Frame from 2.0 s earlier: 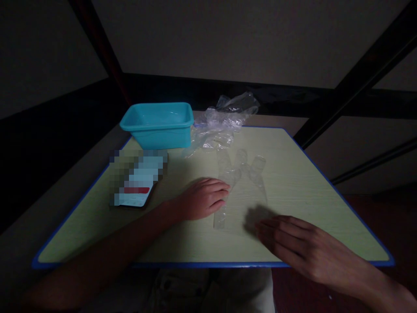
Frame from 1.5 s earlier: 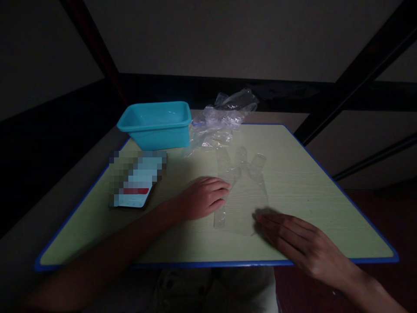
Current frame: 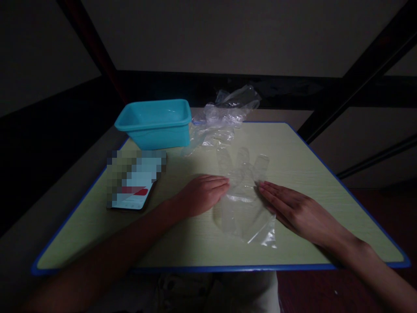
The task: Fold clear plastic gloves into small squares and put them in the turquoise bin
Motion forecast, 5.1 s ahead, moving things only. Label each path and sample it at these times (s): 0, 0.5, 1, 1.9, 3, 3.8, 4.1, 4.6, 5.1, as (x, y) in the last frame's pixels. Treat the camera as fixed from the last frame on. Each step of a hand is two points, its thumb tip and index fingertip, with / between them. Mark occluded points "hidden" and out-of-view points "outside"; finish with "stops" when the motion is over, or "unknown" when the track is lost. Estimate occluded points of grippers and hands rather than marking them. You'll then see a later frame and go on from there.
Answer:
clear plastic glove: (244, 197) (245, 199) (247, 195) (248, 206) (250, 181) (246, 173) (244, 170) stops
right hand: (271, 205)/(256, 191) (273, 205)/(257, 195) (275, 202)/(258, 195) (275, 210)/(258, 198) (270, 179)/(264, 191) (258, 167)/(265, 178) (262, 169)/(266, 166) (262, 175)/(263, 165) (265, 172)/(261, 169)

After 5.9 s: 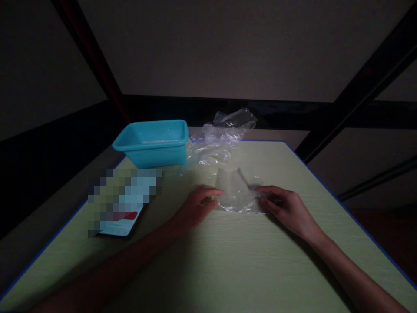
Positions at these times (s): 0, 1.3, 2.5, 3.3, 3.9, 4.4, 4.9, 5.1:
clear plastic glove: (238, 190) (236, 192) (239, 192) (238, 191) (236, 193) (237, 192) (240, 193) (255, 203)
left hand: (216, 201)/(223, 195) (216, 210)/(220, 188) (231, 239)/(238, 207) (232, 241)/(243, 212) (231, 241)/(242, 212) (228, 229)/(233, 206) (220, 204)/(223, 209) (221, 195)/(221, 203)
right hand: (259, 199)/(252, 192) (261, 199)/(252, 194) (263, 206)/(269, 204) (241, 248)/(236, 202) (261, 221)/(251, 205) (266, 210)/(253, 213) (269, 202)/(263, 204) (284, 196)/(283, 200)

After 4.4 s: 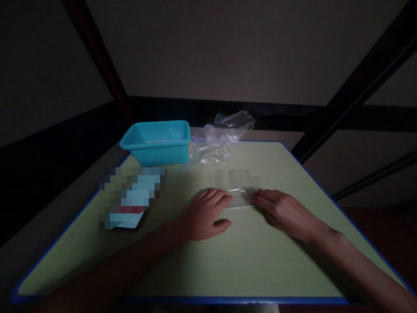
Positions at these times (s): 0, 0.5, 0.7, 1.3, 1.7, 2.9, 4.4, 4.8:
clear plastic glove: (237, 189) (240, 189) (253, 196) (227, 211) (235, 203) (224, 208) (226, 205) (224, 204)
left hand: (228, 222)/(233, 202) (221, 199)/(224, 203) (223, 189)/(223, 196) (209, 186)/(206, 192) (208, 180)/(204, 178) (197, 177)/(195, 172) (237, 211)/(216, 185) (232, 213)/(213, 184)
right hand: (263, 205)/(252, 208) (266, 196)/(260, 199) (279, 189)/(278, 193) (244, 190)/(246, 196) (253, 187)/(254, 192) (237, 202)/(230, 184) (233, 205)/(230, 186) (233, 205)/(231, 185)

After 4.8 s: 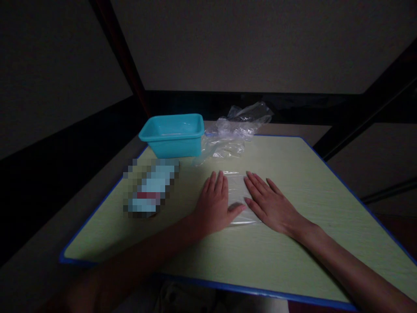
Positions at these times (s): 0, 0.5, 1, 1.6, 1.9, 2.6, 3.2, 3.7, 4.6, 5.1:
clear plastic glove: (236, 198) (236, 200) (240, 196) (241, 197) (241, 197) (240, 197) (242, 190) (241, 189) (242, 186) (240, 181)
left hand: (244, 207)/(225, 178) (240, 206)/(227, 176) (224, 186)/(228, 182) (233, 203)/(236, 208) (234, 206)/(235, 211) (234, 205)/(236, 211) (230, 209)/(236, 195) (228, 202)/(231, 203) (222, 194)/(225, 197) (221, 184)/(222, 192)
right hand: (245, 199)/(243, 180) (244, 199)/(243, 179) (256, 195)/(247, 181) (265, 222)/(268, 227) (265, 219)/(267, 228) (258, 215)/(251, 214) (264, 207)/(256, 207) (261, 209)/(246, 200) (265, 199)/(259, 203) (257, 179)/(264, 189)

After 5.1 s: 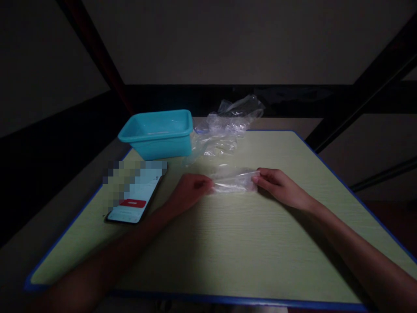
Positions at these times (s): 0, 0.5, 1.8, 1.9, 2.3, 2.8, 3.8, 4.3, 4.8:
clear plastic glove: (233, 181) (228, 180) (228, 183) (228, 182) (229, 181) (230, 182) (234, 182) (233, 189) (231, 191)
left hand: (212, 185)/(214, 193) (210, 183)/(211, 178) (207, 184)/(205, 170) (207, 183)/(207, 169) (213, 194)/(220, 189) (216, 189)/(222, 185) (227, 186)/(230, 172) (226, 187)/(230, 184) (211, 164)/(213, 170)
right hand: (251, 177)/(258, 188) (246, 175)/(249, 181) (249, 172)/(248, 168) (249, 172)/(248, 168) (251, 172)/(249, 169) (251, 172)/(249, 169) (251, 175)/(249, 170) (253, 172)/(247, 174) (233, 201)/(234, 175)

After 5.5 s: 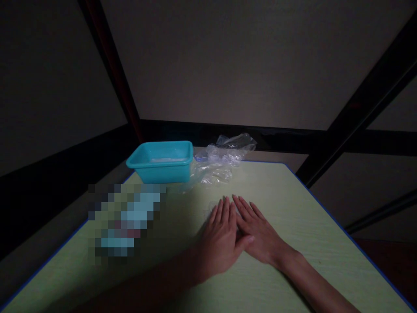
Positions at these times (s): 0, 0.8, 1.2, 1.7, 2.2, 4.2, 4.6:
left hand: (251, 237)/(235, 205) (225, 248)/(219, 214) (226, 247)/(219, 214) (226, 246)/(218, 214) (232, 239)/(238, 218) (229, 219)/(233, 219) (228, 212)/(229, 213)
right hand: (234, 230)/(224, 204) (224, 237)/(229, 202) (252, 225)/(237, 213) (253, 221)/(245, 220) (256, 223)/(243, 216) (238, 192)/(239, 185) (231, 205)/(230, 205)

